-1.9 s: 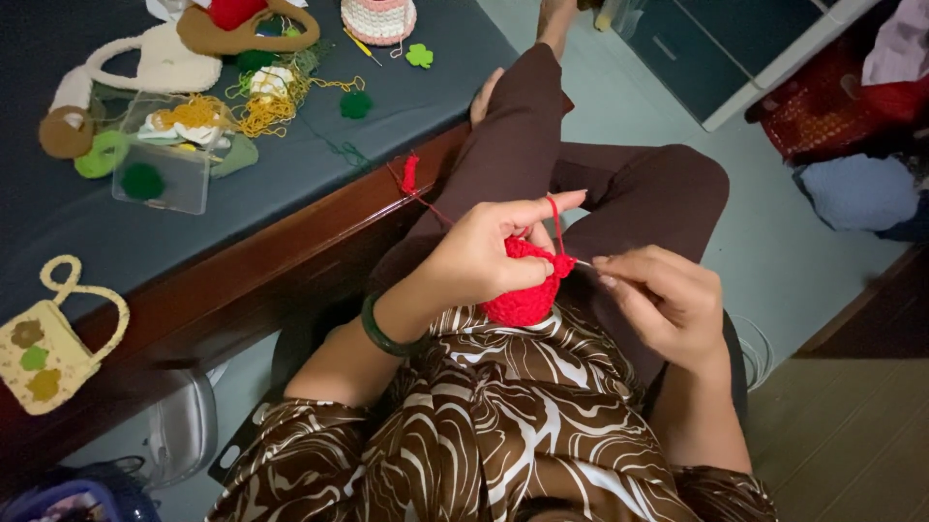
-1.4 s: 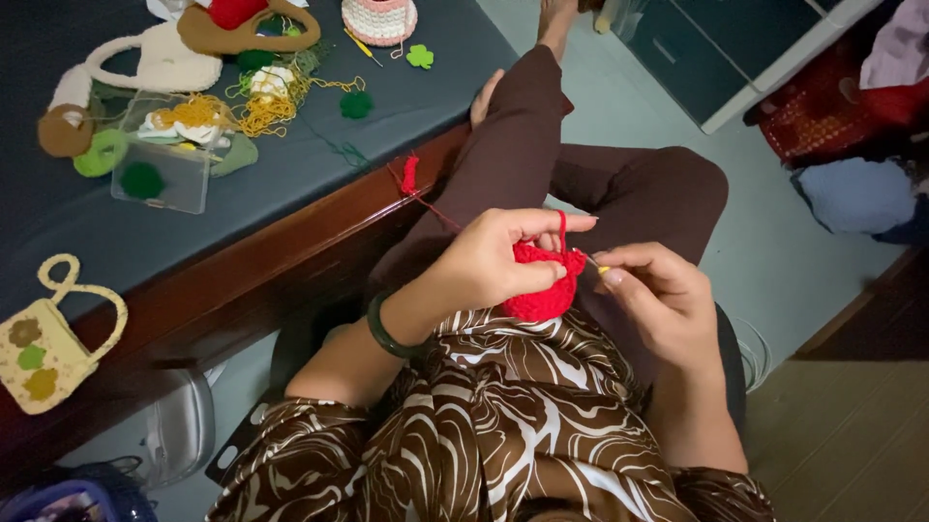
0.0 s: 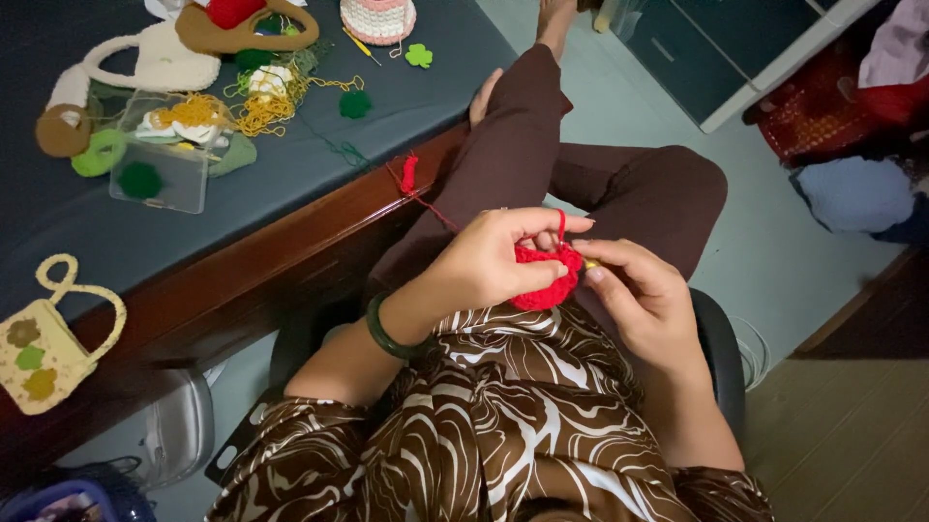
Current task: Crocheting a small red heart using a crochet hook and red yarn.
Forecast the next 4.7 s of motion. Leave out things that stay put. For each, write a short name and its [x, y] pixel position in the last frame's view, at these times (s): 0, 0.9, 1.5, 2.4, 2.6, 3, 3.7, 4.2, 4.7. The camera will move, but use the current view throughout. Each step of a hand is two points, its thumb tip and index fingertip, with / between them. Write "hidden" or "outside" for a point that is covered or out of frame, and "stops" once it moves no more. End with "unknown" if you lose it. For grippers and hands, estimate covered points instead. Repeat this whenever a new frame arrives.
left hand: [564, 271]/[584, 229] [560, 254]/[561, 239] [560, 260]/[560, 247] [560, 251]/[562, 243] [557, 252]/[560, 243] [557, 249]/[560, 242] [555, 250]/[564, 239] [556, 251]/[560, 242] [565, 239]/[571, 229]
right hand: [588, 270]/[574, 246] [592, 267]/[583, 246] [600, 271]/[582, 253] [589, 267]/[578, 244] [591, 268]/[579, 243] [596, 268]/[579, 250] [591, 269]/[578, 247] [593, 266]/[580, 238] [590, 269]/[583, 229]

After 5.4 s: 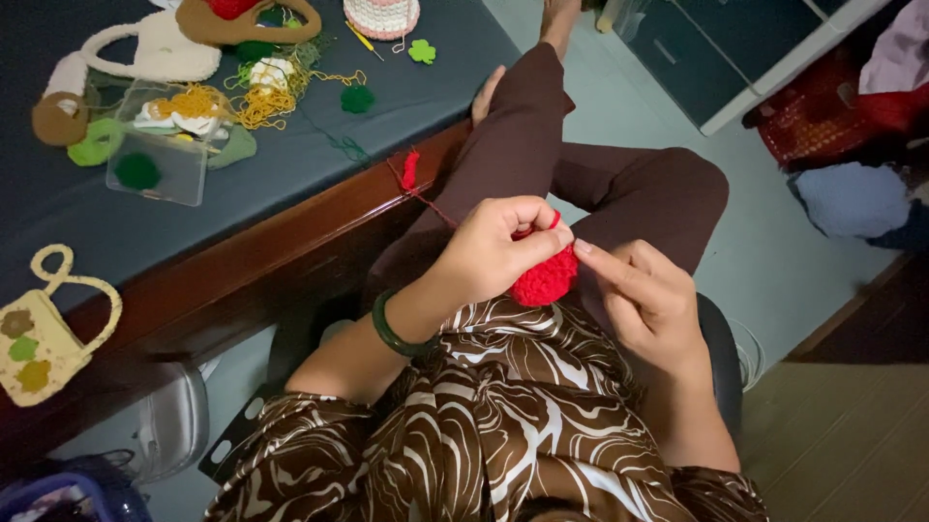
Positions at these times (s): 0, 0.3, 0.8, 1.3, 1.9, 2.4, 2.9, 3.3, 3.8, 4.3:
yellow-handled crochet hook: [585, 261] [589, 255] [599, 248] [599, 247] [598, 250] [595, 256] [593, 254] [593, 253] [602, 263] [600, 266]
left hand: [560, 239]/[560, 247] [569, 257]/[570, 240] [571, 250]/[578, 243] [568, 249]/[574, 240] [573, 245]/[571, 240] [573, 244]/[580, 246] [573, 246]/[577, 244] [570, 249]/[573, 248] [577, 255]/[576, 245] [575, 245]/[578, 244]
right hand: [609, 276]/[583, 253] [617, 271]/[589, 246] [619, 271]/[595, 241] [622, 272]/[596, 242] [624, 272]/[595, 244] [620, 277]/[593, 254] [617, 278]/[593, 253] [610, 276]/[590, 249] stops

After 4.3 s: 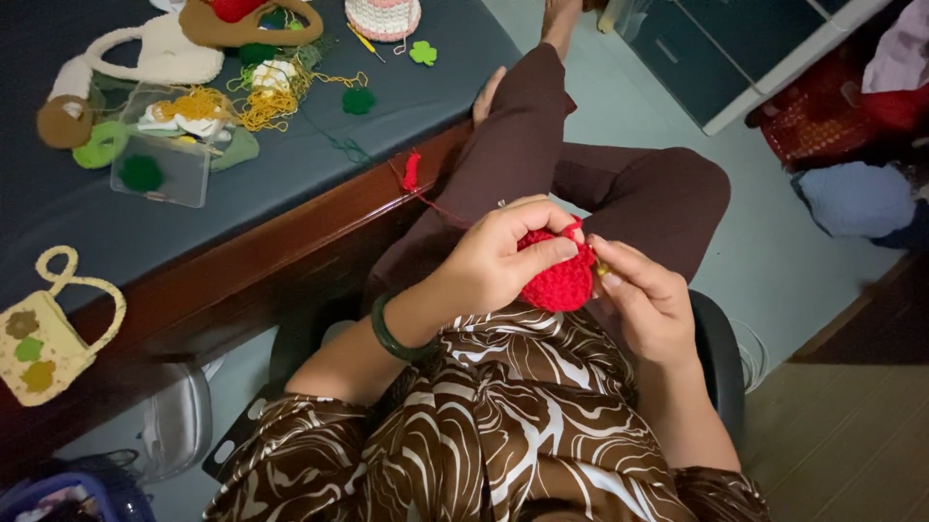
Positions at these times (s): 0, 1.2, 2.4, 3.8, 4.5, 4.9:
red crochet piece: [556, 273] [551, 264] [553, 263] [538, 294] [550, 316] [562, 265]
yellow-handled crochet hook: [601, 267] [588, 266] [594, 265] [591, 289] [601, 295] [609, 260]
left hand: [576, 246]/[579, 244] [569, 255]/[566, 256] [573, 255]/[572, 250] [552, 205]/[561, 165] [553, 263]/[555, 280] [584, 274]/[589, 235]
right hand: [605, 276]/[595, 245] [608, 284]/[582, 257] [604, 278]/[582, 250] [566, 308]/[572, 311] [579, 313]/[582, 313] [605, 274]/[594, 243]

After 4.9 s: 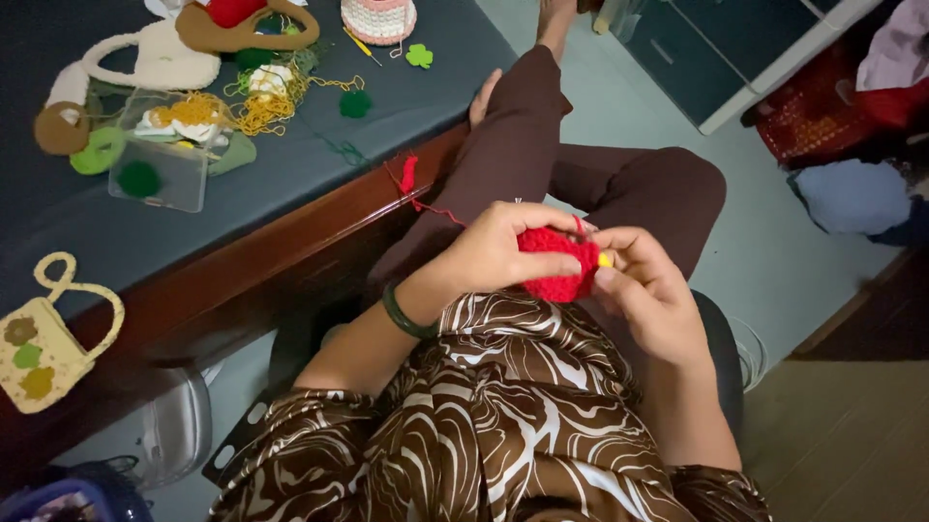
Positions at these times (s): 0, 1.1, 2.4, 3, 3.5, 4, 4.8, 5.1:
red crochet piece: [557, 265] [570, 243] [568, 230] [557, 237] [546, 284] [578, 248] [533, 271] [527, 275]
yellow-handled crochet hook: [604, 260] [605, 250] [597, 242] [610, 253] [595, 271] [593, 257] stops
left hand: [579, 274]/[583, 235] [592, 255]/[593, 204] [570, 247]/[568, 234] [553, 247]/[561, 236] [558, 275]/[552, 272] [580, 253]/[588, 239] [557, 255]/[579, 200] [550, 258]/[576, 211]
right hand: [600, 273]/[589, 243] [615, 253]/[610, 214] [605, 256]/[581, 233] [621, 262]/[584, 246] [602, 282]/[575, 255] [601, 260]/[586, 241] [608, 258]/[599, 250] [607, 268]/[597, 267]

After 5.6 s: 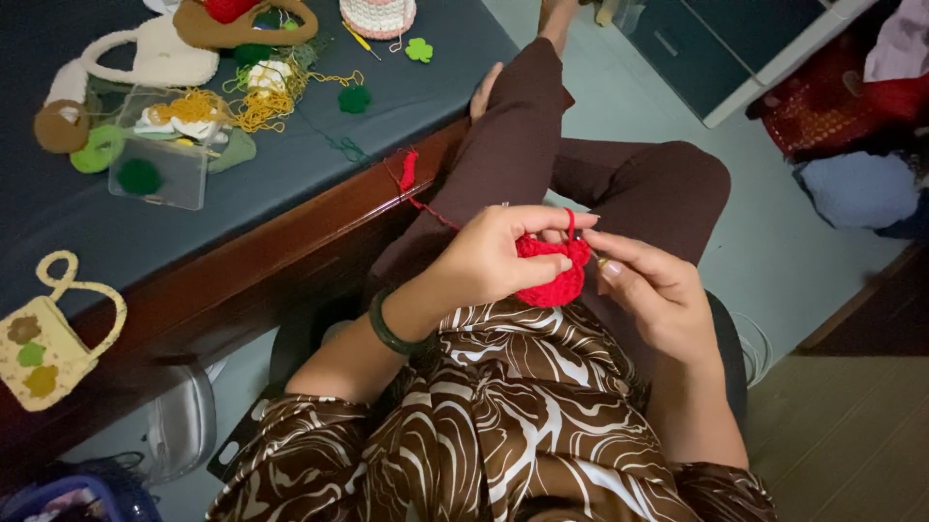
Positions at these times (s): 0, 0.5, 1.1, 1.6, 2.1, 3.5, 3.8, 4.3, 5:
red crochet piece: [552, 273] [582, 242] [550, 264] [544, 248] [541, 268] [562, 234] [549, 271] [543, 266] [527, 287]
yellow-handled crochet hook: [601, 262] [593, 254] [602, 244] [599, 248] [596, 275] [584, 254] [595, 250] [597, 247] [589, 260]
left hand: [566, 262]/[588, 221] [579, 248]/[595, 236] [575, 250]/[589, 190] [563, 250]/[593, 198] [546, 278]/[594, 238] [566, 246]/[583, 236] [580, 250]/[592, 187] [574, 252]/[590, 202] [542, 261]/[593, 209]
right hand: [605, 267]/[589, 242] [602, 254]/[590, 230] [611, 255]/[600, 237] [618, 257]/[600, 245] [616, 283]/[601, 283] [587, 247]/[581, 227] [589, 260]/[591, 233] [612, 266]/[595, 244] [606, 272]/[592, 265]

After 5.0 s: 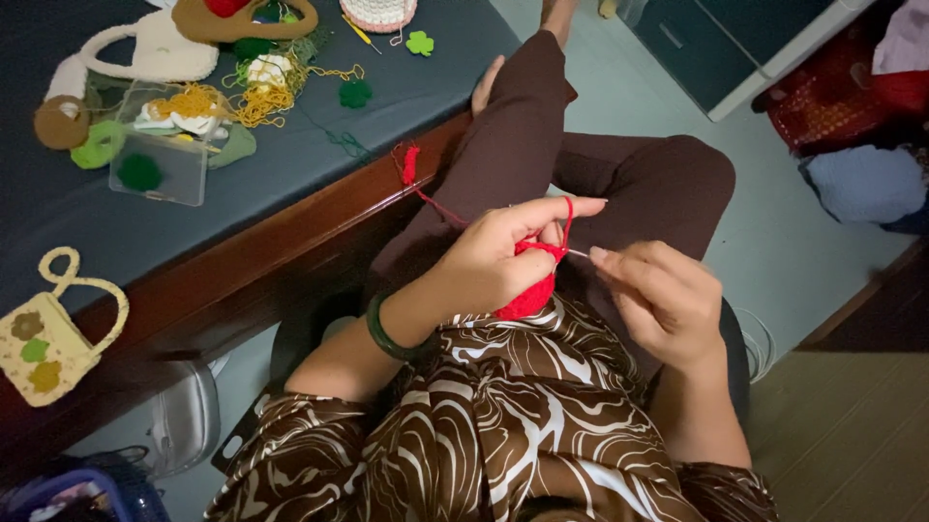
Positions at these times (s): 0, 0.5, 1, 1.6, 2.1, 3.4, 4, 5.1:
red crochet piece: [528, 284] [518, 300] [535, 289] [550, 271] [545, 272] [524, 291] [527, 292] [558, 260]
yellow-handled crochet hook: [591, 257] [586, 256] [594, 272] [593, 243] [595, 234] [577, 244] [590, 261] [616, 234]
left hand: [544, 259]/[595, 206] [535, 263]/[591, 220] [561, 269]/[609, 224] [582, 246]/[595, 188] [570, 242]/[581, 182] [537, 244]/[579, 200] [546, 247]/[592, 213] [563, 237]/[581, 173]
right hand: [609, 269]/[594, 262] [610, 269]/[592, 259] [597, 279]/[578, 252] [593, 248]/[602, 224] [612, 248]/[600, 227] [596, 263]/[581, 249] [595, 265]/[585, 247] [626, 240]/[624, 205]

